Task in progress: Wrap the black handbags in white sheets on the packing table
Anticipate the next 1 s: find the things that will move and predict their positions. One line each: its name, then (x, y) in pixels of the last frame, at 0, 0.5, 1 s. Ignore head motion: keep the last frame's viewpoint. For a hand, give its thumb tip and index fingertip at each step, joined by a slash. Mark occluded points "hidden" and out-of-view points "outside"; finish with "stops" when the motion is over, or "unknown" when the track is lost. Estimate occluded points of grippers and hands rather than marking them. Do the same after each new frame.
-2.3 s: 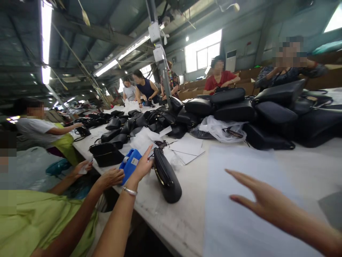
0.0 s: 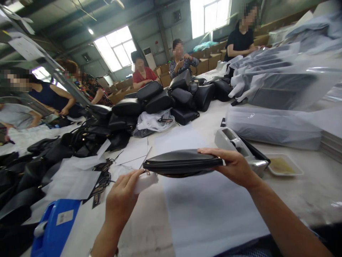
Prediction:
black handbag with gold zipper: (184, 163) (191, 164) (190, 164)
left hand: (138, 184)/(144, 171) (164, 199)/(169, 179) outside/(202, 234)
right hand: (208, 164)/(202, 154) (226, 168)/(213, 161) (241, 245)/(223, 219)

